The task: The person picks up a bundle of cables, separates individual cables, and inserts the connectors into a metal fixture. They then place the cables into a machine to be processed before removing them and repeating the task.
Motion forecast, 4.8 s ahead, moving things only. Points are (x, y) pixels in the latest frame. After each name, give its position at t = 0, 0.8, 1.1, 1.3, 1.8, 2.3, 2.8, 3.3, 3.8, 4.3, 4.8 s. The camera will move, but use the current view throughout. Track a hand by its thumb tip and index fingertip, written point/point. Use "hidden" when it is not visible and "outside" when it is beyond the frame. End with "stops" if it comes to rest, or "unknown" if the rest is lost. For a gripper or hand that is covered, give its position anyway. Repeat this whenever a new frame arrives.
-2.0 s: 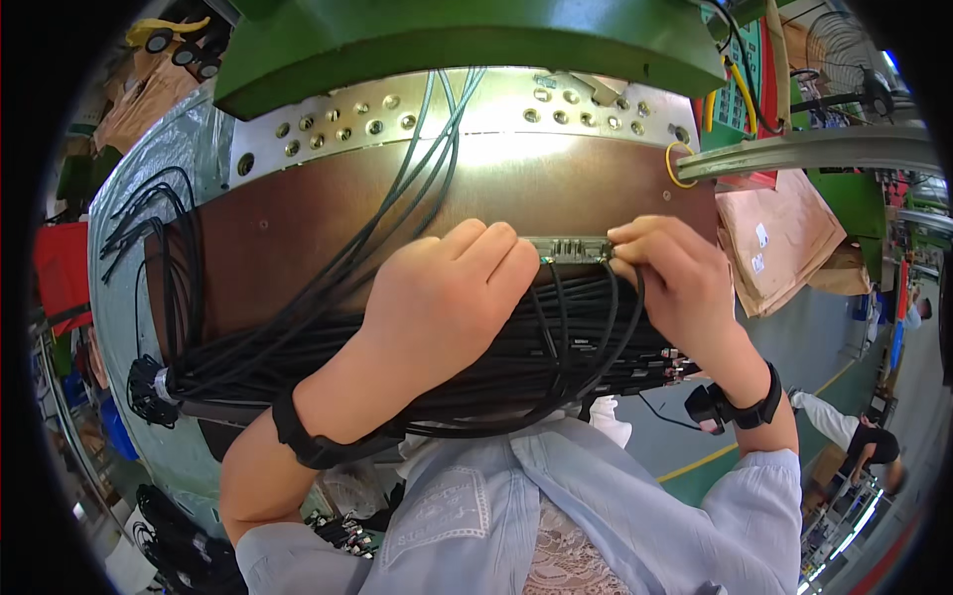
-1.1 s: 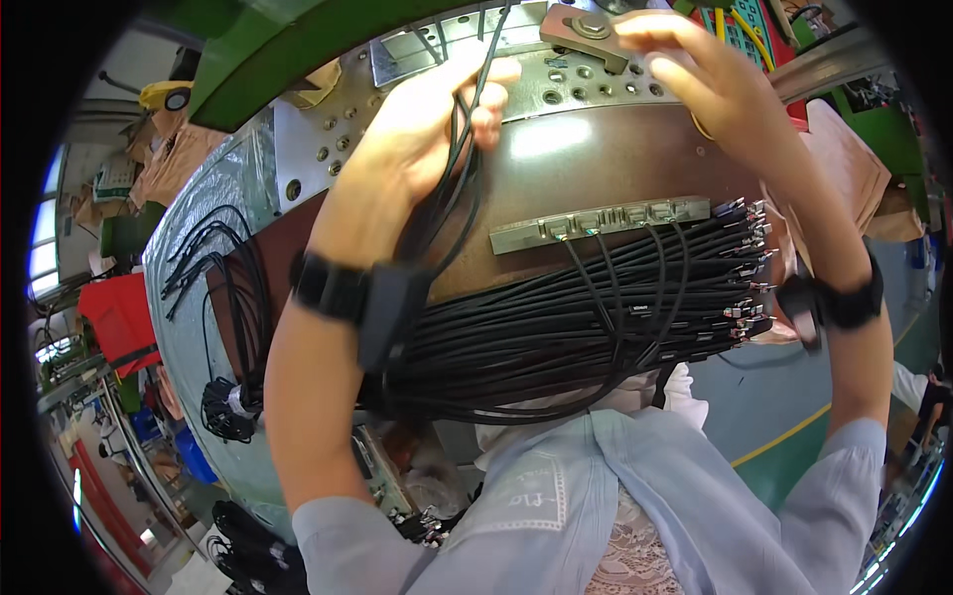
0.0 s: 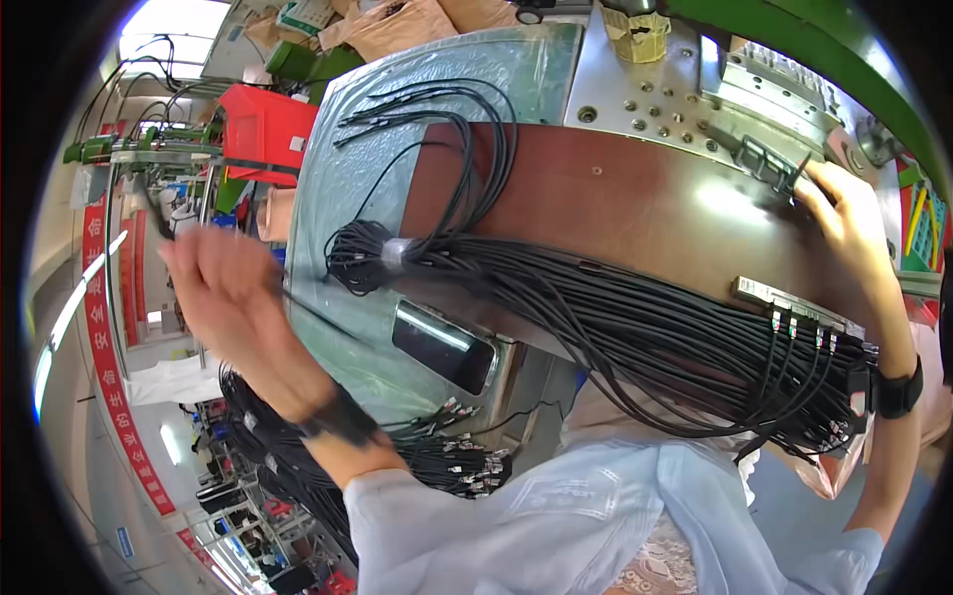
slotted metal fixture bar: (756, 155) (782, 207) (782, 207) (782, 207) (782, 207) (782, 207) (782, 207) (782, 207) (782, 207) (768, 203) (784, 300)
small bunch of black cables: (782, 384) (726, 164) (738, 176) (735, 183) (735, 176) (747, 181) stops
black plastic comb-shaped runner: (765, 167) (789, 219) (789, 219) (789, 219) (789, 219) (789, 219) (789, 219) (789, 219) (858, 319) hidden hidden
left hand: (167, 241)/(194, 285) (767, 82)/(775, 109) (755, 82)/(746, 115) (758, 91)/(769, 78) (736, 95)/(757, 54) (546, 374)/(541, 359) (554, 344)/(551, 323) (715, 476)/(758, 376) (610, 291)/(619, 265) (697, 370)/(700, 332) (793, 435)/(784, 449)
right hand: (792, 181)/(798, 166) (803, 98)/(794, 80) (821, 106)/(815, 93) (815, 137)/(807, 108) (815, 126)/(826, 99) (809, 434)/(810, 417) (777, 437)/(789, 419) (887, 318)/(891, 283) (883, 320)/(880, 296) (796, 225)/(797, 188) (818, 315)/(817, 295)

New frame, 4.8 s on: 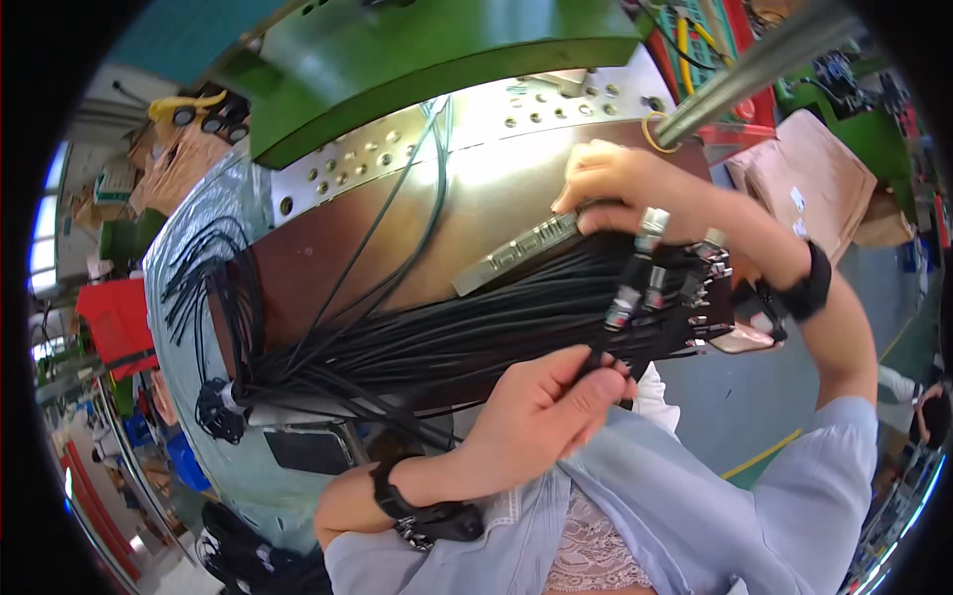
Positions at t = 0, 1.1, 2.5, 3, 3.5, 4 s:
small bunch of black cables: (608, 350) (506, 327) (539, 348) (570, 326) (578, 335) (572, 342)
left hand: (607, 370)/(620, 382) (487, 331)/(525, 343) (412, 365)/(500, 346) (578, 343)/(607, 388) (517, 349)/(529, 361) (442, 100)/(469, 113)
right hand: (591, 228)/(576, 210) (526, 261)/(518, 251) (590, 243)/(587, 238) (603, 234)/(591, 214) (613, 229)/(607, 222) (537, 146)/(530, 146)

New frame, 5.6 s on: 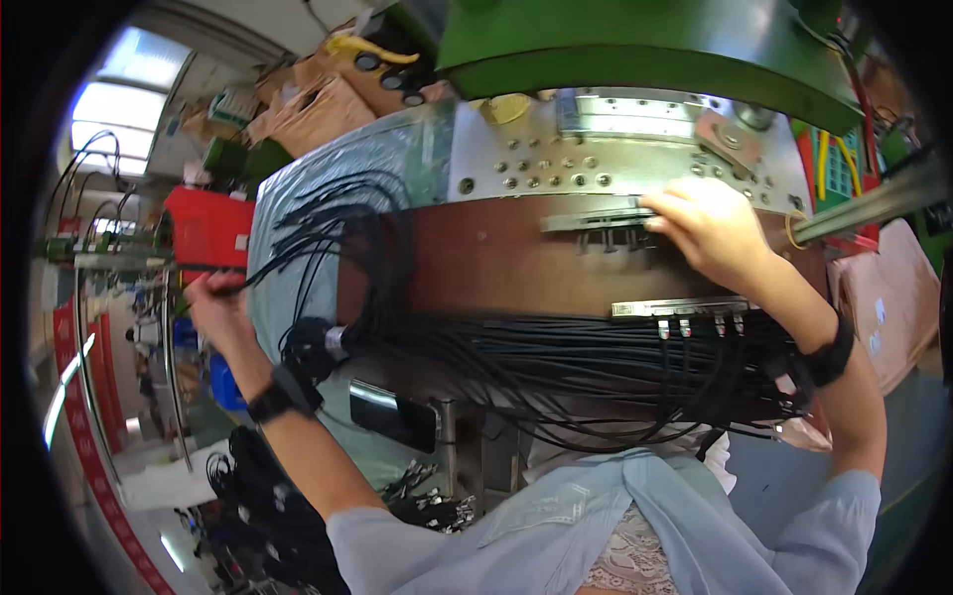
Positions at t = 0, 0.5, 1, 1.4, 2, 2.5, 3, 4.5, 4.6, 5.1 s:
slotted metal fixture bar: (614, 220) (642, 220) (670, 221) (670, 221) (670, 221) (670, 221) (670, 221) (695, 254) (703, 273) (704, 288)
slotted metal fixture bar: (682, 308) (647, 236) hidden hidden hidden hidden hidden hidden hidden hidden
small bunch of black cables: (692, 390) (673, 346) (614, 190) (631, 193) (626, 216) stops
small bunch of black cables: hidden hidden hidden hidden hidden hidden hidden (755, 438) (772, 424) (674, 361)
black plastic comb-shaped runner: (618, 239) (648, 236) (678, 232) (678, 232) (678, 232) (678, 232) (678, 232) hidden hidden hidden
left hand: (197, 282)/(217, 280) (703, 340)/(716, 356) (622, 96)/(647, 134) (602, 111)/(616, 97) (525, 477)/(537, 461) (510, 394)/(506, 375) (504, 429)/(496, 422) (763, 445)/(775, 420) (780, 444)/(784, 422) (682, 356)/(701, 374)
right hand: (645, 226)/(634, 194) (699, 246)/(687, 229) (689, 89)/(672, 72) (678, 119)/(677, 89) (859, 363)/(862, 338) (791, 376)/(788, 361) (816, 375)/(816, 359) (721, 261)/(715, 240) (723, 274)/(718, 254) (734, 337)/(730, 310)

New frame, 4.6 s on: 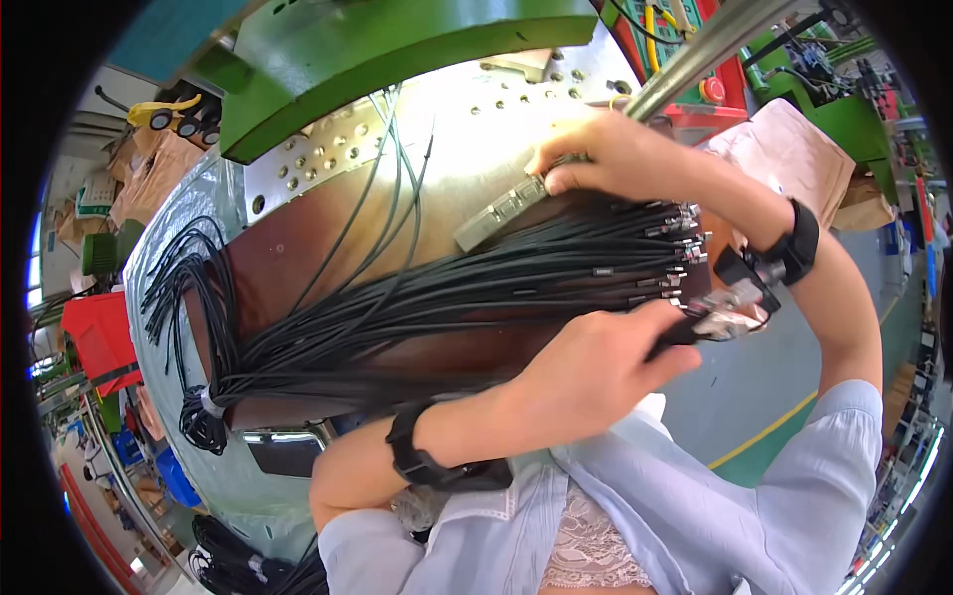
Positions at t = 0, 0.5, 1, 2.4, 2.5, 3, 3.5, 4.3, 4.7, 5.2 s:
slotted metal fixture bar: (524, 196) (532, 213) (532, 213) (532, 213) (532, 213) (525, 214) (514, 216) (518, 216) (519, 218) (516, 210)
small bunch of black cables: (663, 336) (505, 304) (472, 306) (456, 302) (462, 301) (454, 301) (483, 278) (541, 257) (550, 249) (561, 254)
left hand: (680, 357)/(679, 329) (518, 296)/(552, 307) (480, 300)/(530, 329) (475, 286)/(530, 310) (479, 284)/(532, 310) (453, 251)/(500, 260) (475, 271)/(524, 298) (553, 246)/(563, 321) (571, 242)/(587, 313) (605, 244)/(572, 324)
right hand: (546, 190)/(537, 171) (576, 253)/(556, 225) (547, 215)/(537, 188) (529, 262)/(497, 235) (530, 266)/(495, 236) (543, 237)/(522, 217) (544, 249)/(521, 225) (578, 211)/(570, 191) (577, 212)/(575, 200) (597, 213)/(581, 186)

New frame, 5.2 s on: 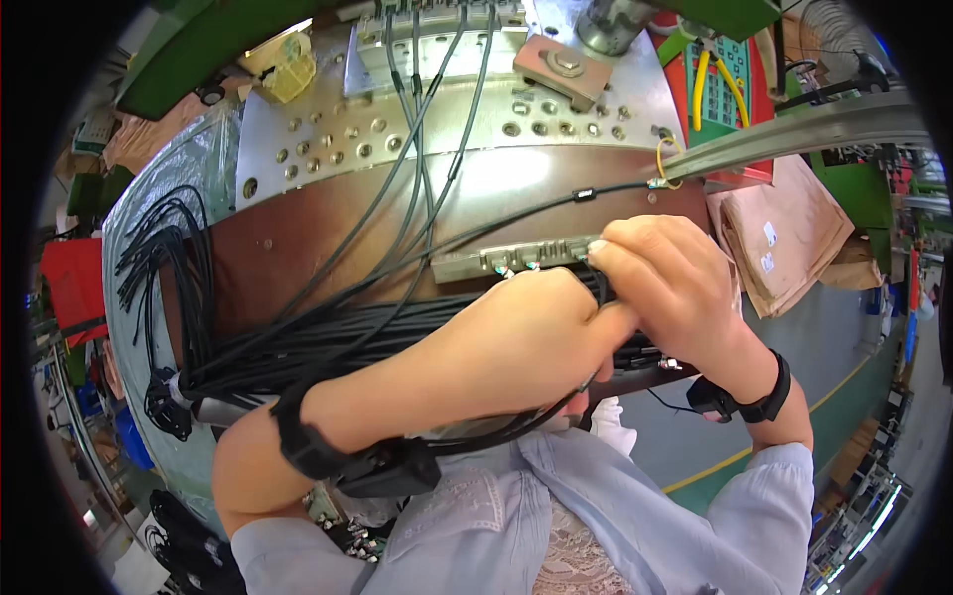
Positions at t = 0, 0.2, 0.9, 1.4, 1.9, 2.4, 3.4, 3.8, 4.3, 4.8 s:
slotted metal fixture bar: (439, 15) (439, 15) (458, 30) (409, 102) (440, 152) stops
small bunch of black cables: (421, 149) (421, 149) (472, 132) (240, 289) (121, 303) hidden hidden hidden hidden hidden
small bunch of black cables: (584, 320) (591, 333) (559, 358) (559, 358) (559, 358) (559, 358) (434, 131) (458, 145) (469, 148) (445, 137)
single black cable: (462, 238) (462, 238) (462, 238) (462, 238) (451, 235) (440, 233) (473, 262) stops
black plastic comb-shaped runner: hidden hidden hidden (440, 116) (458, 184) stops
left hand: (630, 317)/(577, 386) (589, 380)/(537, 394) (460, 58)/(508, 82) (222, 323)/(229, 373) (126, 317)/(133, 304) (382, 260)/(382, 252) (413, 38)/(440, 59) (398, 54)/(422, 28) (426, 59)/(408, 32) (416, 64)/(386, 17)
right hand: (620, 270)/(612, 243) (623, 252)/(620, 237) (546, 12)/outside (467, 105)/(481, 118) (567, 198)/(553, 172) (575, 273)/(565, 245) (531, 16)/(527, 1) (501, 53)/(481, 25) (510, 58)/(529, 29) (488, 43)/(496, 28)

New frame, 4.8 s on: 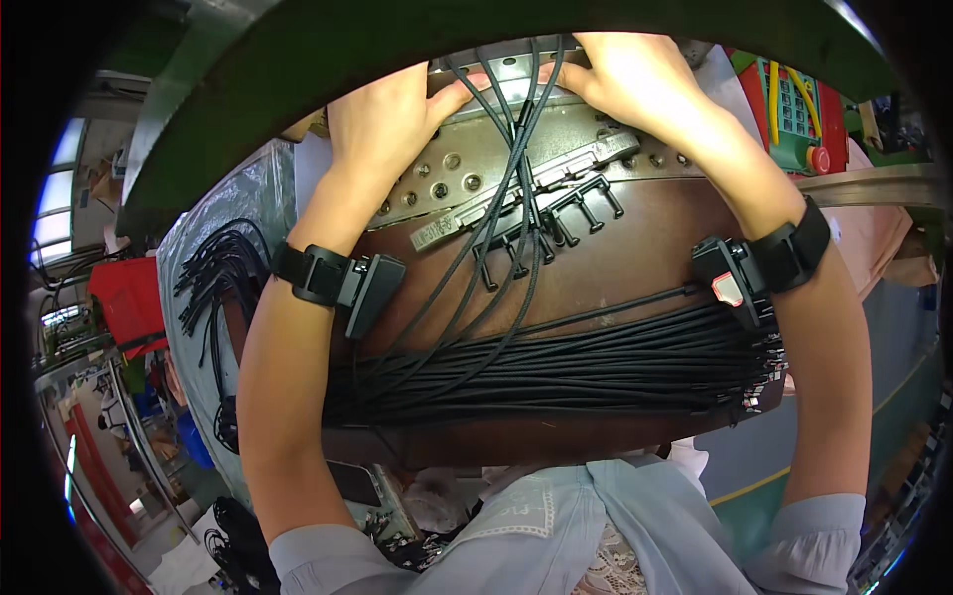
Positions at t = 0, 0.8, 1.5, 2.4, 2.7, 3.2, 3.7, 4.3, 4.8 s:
slotted metal fixture bar: (526, 190) (526, 190) (526, 190) (526, 190) (526, 190) (526, 190) (536, 188) (617, 286) (602, 338)
small bunch of black cables: (518, 161) (522, 157) (498, 234) stops
small bunch of black cables: hidden hidden hidden hidden hidden hidden (602, 336) (731, 402) (599, 421)
black plastic comb-shaped runner: (549, 229) (549, 229) (549, 229) (549, 229) (549, 229) (629, 258) hidden hidden hidden
left hand: (479, 85)/(435, 35) (420, 41)/(400, 38) (458, 501)/(480, 480) (431, 421)/(431, 407) (491, 485)/(486, 455) (464, 411)/(401, 311) (334, 371)/(333, 358) (742, 407)/(722, 435) (587, 420)/(612, 415)
right hand: (554, 58)/(558, 39) (554, 72)/(558, 40) (665, 145)/(651, 85) (715, 370)/(723, 345) (722, 432)/(717, 415) (697, 232)/(693, 211) (622, 196)/(600, 155) (677, 262)/(656, 244) (643, 340)/(634, 319)

